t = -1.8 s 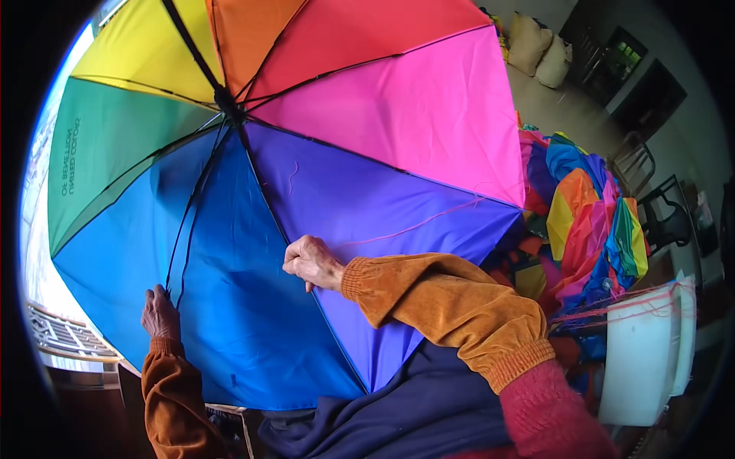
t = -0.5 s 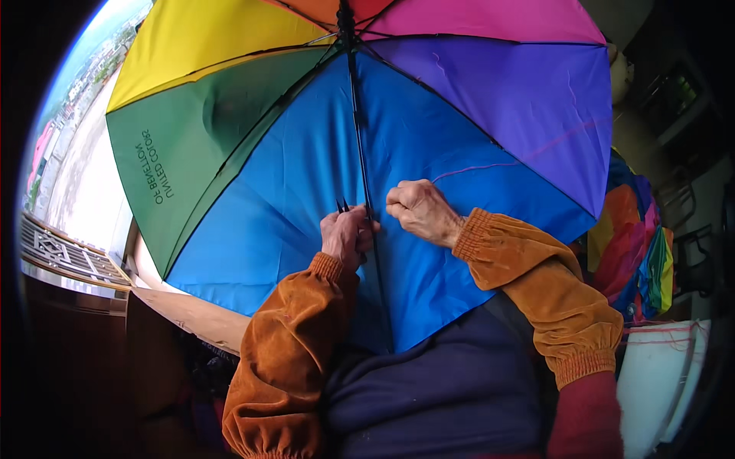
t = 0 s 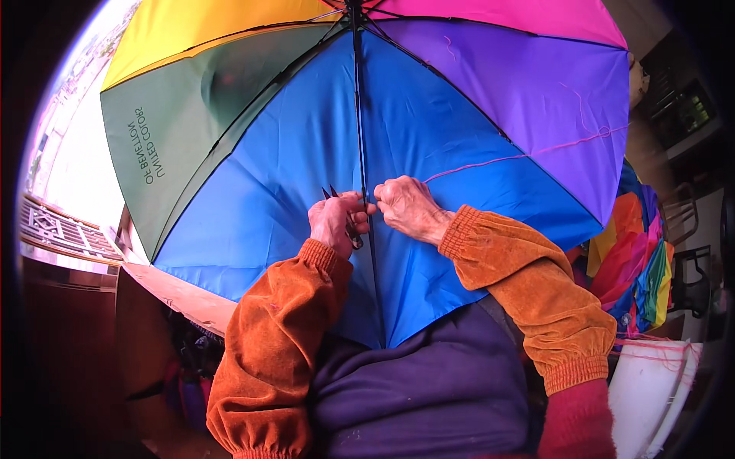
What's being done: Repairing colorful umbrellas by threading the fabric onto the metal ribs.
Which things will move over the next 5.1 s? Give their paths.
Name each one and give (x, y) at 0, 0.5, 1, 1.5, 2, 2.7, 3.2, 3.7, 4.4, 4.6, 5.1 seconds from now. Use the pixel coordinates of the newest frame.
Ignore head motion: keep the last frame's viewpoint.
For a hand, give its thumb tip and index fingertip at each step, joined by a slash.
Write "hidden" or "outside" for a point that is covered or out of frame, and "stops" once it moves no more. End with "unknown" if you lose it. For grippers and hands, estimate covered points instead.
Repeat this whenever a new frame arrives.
open rainbow umbrella: (362, 120) (360, 119) (326, 129) (331, 128) (357, 120) (369, 124) (366, 123) (363, 118) (372, 87) stops
small black thread snips: (341, 212) (342, 198) (335, 197) (342, 194) (338, 199) (334, 202) (331, 201) (338, 199) (397, 175) (416, 163) (391, 170)
needle with pink thread: (482, 164) (487, 162) (475, 169) (487, 169) (482, 162) (484, 163) (484, 161) (403, 166) (477, 222) (485, 228) (451, 173)
left hand: (354, 197)/(359, 197) (360, 185)/(361, 189) (350, 182)/(351, 189) (364, 184)/(363, 190) (357, 189)/(361, 189) (353, 190)/(356, 191) (351, 189)/(354, 192) (360, 187)/(361, 194) (397, 178)/(391, 171) (412, 171)/(407, 166) (413, 175)/(405, 184)
right hand: (386, 200)/(393, 203) (375, 175)/(378, 182) (362, 170)/(374, 190) (375, 179)/(385, 192) (395, 193)/(392, 189) (385, 194)/(386, 195) (382, 189)/(381, 192) (453, 116)/(444, 119) (554, 277)/(549, 277) (559, 277)/(553, 280) (527, 195)/(505, 207)

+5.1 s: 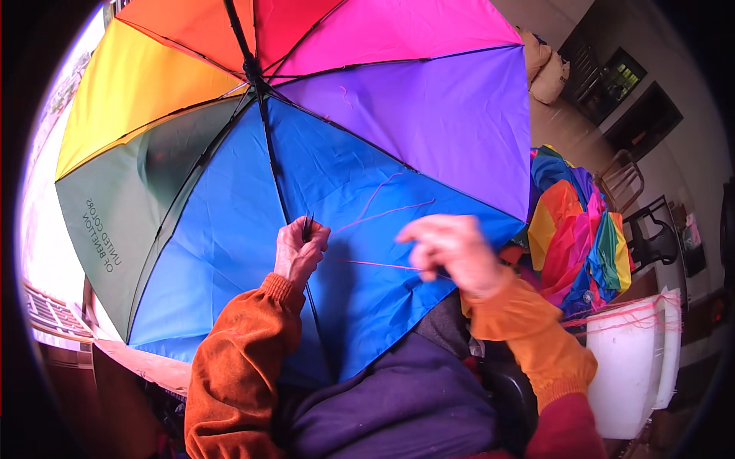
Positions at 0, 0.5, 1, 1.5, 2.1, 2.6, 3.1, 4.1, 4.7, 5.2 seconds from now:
small black thread snips: (308, 229) (317, 238) (341, 256) (294, 221) (282, 221) (311, 226) (290, 232) (295, 226) (265, 218) (304, 229)
needle with pink thread: (362, 220) (352, 237) (361, 236) (339, 213) (335, 226) (340, 239) (338, 247) (335, 248) (333, 243) (341, 248)
left hand: (328, 229)/(323, 239) (340, 234)/(335, 243) (353, 266)/(347, 267) (331, 210)/(329, 208) (314, 205)/(315, 218) (335, 220)/(330, 224) (320, 230)/(318, 238) (329, 217)/(325, 223) (298, 205)/(301, 209) (338, 229)/(334, 234)
right hand: (427, 229)/(412, 243) (352, 196)/(344, 204) (352, 190)/(350, 202) (346, 207)/(349, 214) (345, 206)/(347, 215) (343, 215)/(349, 224) (341, 211)/(344, 220) unknown

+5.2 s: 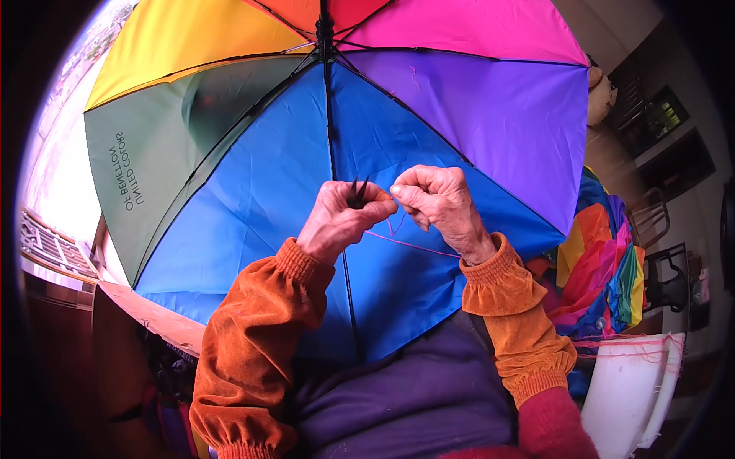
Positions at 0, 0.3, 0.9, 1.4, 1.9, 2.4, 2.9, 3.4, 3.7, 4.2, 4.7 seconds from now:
small black thread snips: (357, 199) (341, 196) (391, 316) (362, 232) (350, 194) (335, 194) (338, 195) (351, 196) (342, 199) (341, 203) (353, 194)
needle with pink thread: (393, 225) (387, 220) (385, 205) (389, 203) (391, 202) (391, 206) (390, 208) (390, 216) (389, 211) (381, 218) (390, 206)
left hand: (393, 205)/(387, 210) (385, 201)/(372, 208) (474, 369)/(443, 378) (454, 367)/(464, 356) (377, 199)/(369, 195) (369, 195)/(364, 187) (365, 193)/(362, 187) (386, 205)/(382, 208) (384, 206)/(373, 218) (366, 169)/(371, 172) (377, 195)/(380, 196)
right hand: (396, 188)/(396, 199) (393, 193)/(394, 202) (417, 172)/(412, 179) (413, 172)/(409, 181) (403, 180)/(400, 188) stops

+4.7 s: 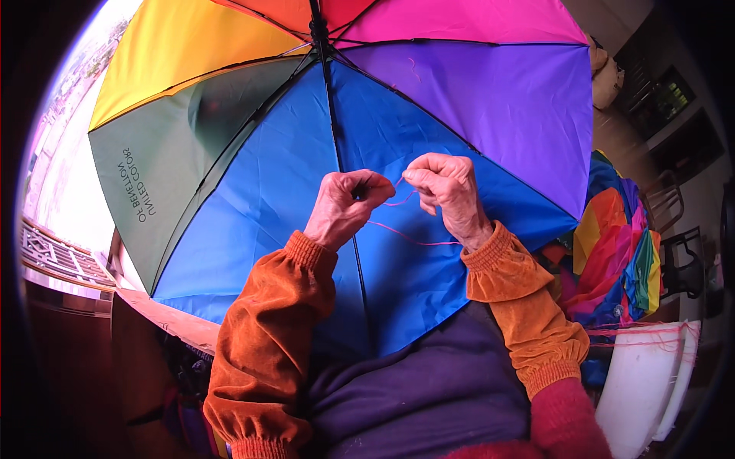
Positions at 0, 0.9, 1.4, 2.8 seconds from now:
small black thread snips: (361, 192) (355, 188) (344, 185) (364, 189)
left hand: (385, 192)/(387, 193) (393, 201)/(386, 200) (388, 195)/(370, 193) (396, 195)/(390, 194)

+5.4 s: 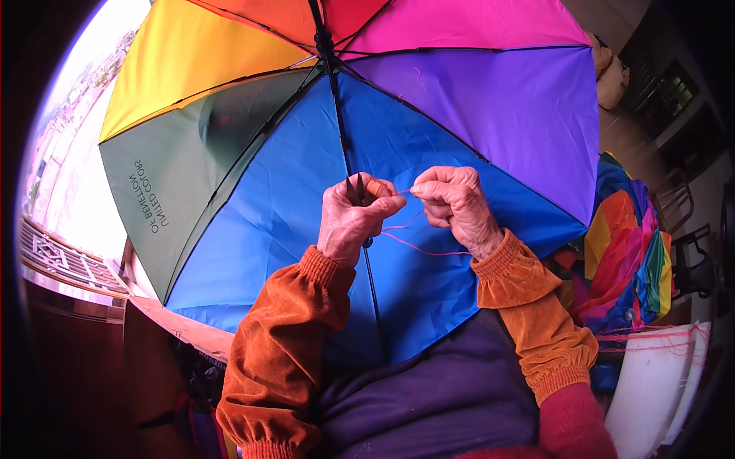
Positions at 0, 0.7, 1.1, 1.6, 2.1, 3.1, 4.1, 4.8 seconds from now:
open rainbow umbrella: (345, 143) (345, 143) (345, 143) (345, 143) (345, 143) (347, 152) (345, 157) (343, 160)
small black thread snips: (357, 196) (305, 186) (261, 162) (242, 83) (273, 76) (336, 228) (338, 227) (325, 235)
needle with pink thread: (404, 225) (391, 217) (363, 237) (354, 232) (365, 232) (418, 182) (440, 203) (444, 172)
left hand: (402, 199)/(387, 198) (344, 176)/(332, 176) (309, 138)/(290, 129) (335, 68)/(311, 63) (372, 73)/(344, 77) (351, 234)/(350, 237) (358, 230)/(359, 234) (344, 228)/(347, 229)
right hand: (421, 187)/(420, 194) (421, 178)/(420, 183) (400, 257)/(407, 251) (423, 247)/(427, 247) (566, 186)/(570, 189) (525, 82)/(522, 97) (517, 100)/(511, 97) (376, 221)/(378, 222)

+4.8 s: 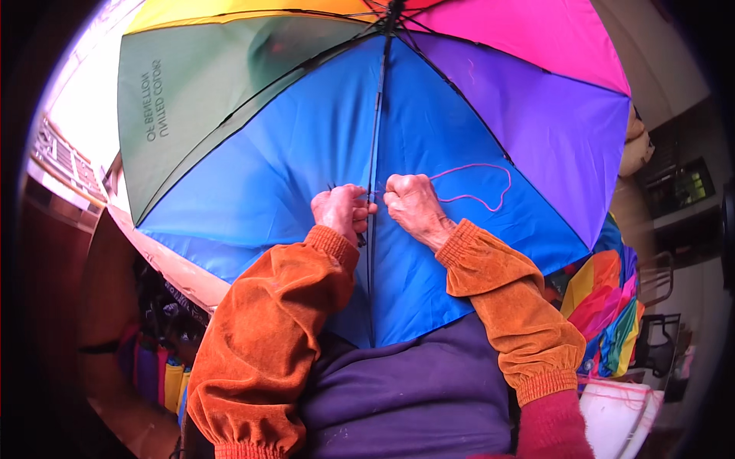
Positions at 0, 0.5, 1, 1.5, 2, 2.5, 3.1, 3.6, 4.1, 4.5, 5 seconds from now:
small black thread snips: (334, 192) (352, 219) (364, 229) (377, 239) (376, 237) (349, 195) (348, 193) (350, 194) (349, 189) (355, 189) (368, 181)
needle with pink thread: (477, 168) (481, 166) (476, 169) (470, 173) (471, 170) (467, 171) (466, 170) (467, 170) (474, 170) (422, 169) (526, 193)
left hand: (357, 190)/(359, 193) (365, 183)/(367, 189) (365, 181)/(362, 188) (366, 182)/(363, 189) (367, 181)/(365, 189) (367, 181)/(365, 189) (368, 180)/(366, 189) (374, 181)/(372, 189) (375, 185)/(374, 189) (380, 191)/(378, 195) (377, 192)/(371, 193)
right hand: (393, 193)/(393, 195) (388, 194)/(383, 195) (381, 173)/(387, 183) (379, 176)/(384, 194) (380, 177)/(387, 195) (383, 175)/(387, 192) (384, 175)/(391, 192) (384, 173)/(388, 185) (389, 190)/(388, 188) (457, 151)/(457, 147) (680, 209)/(680, 203)

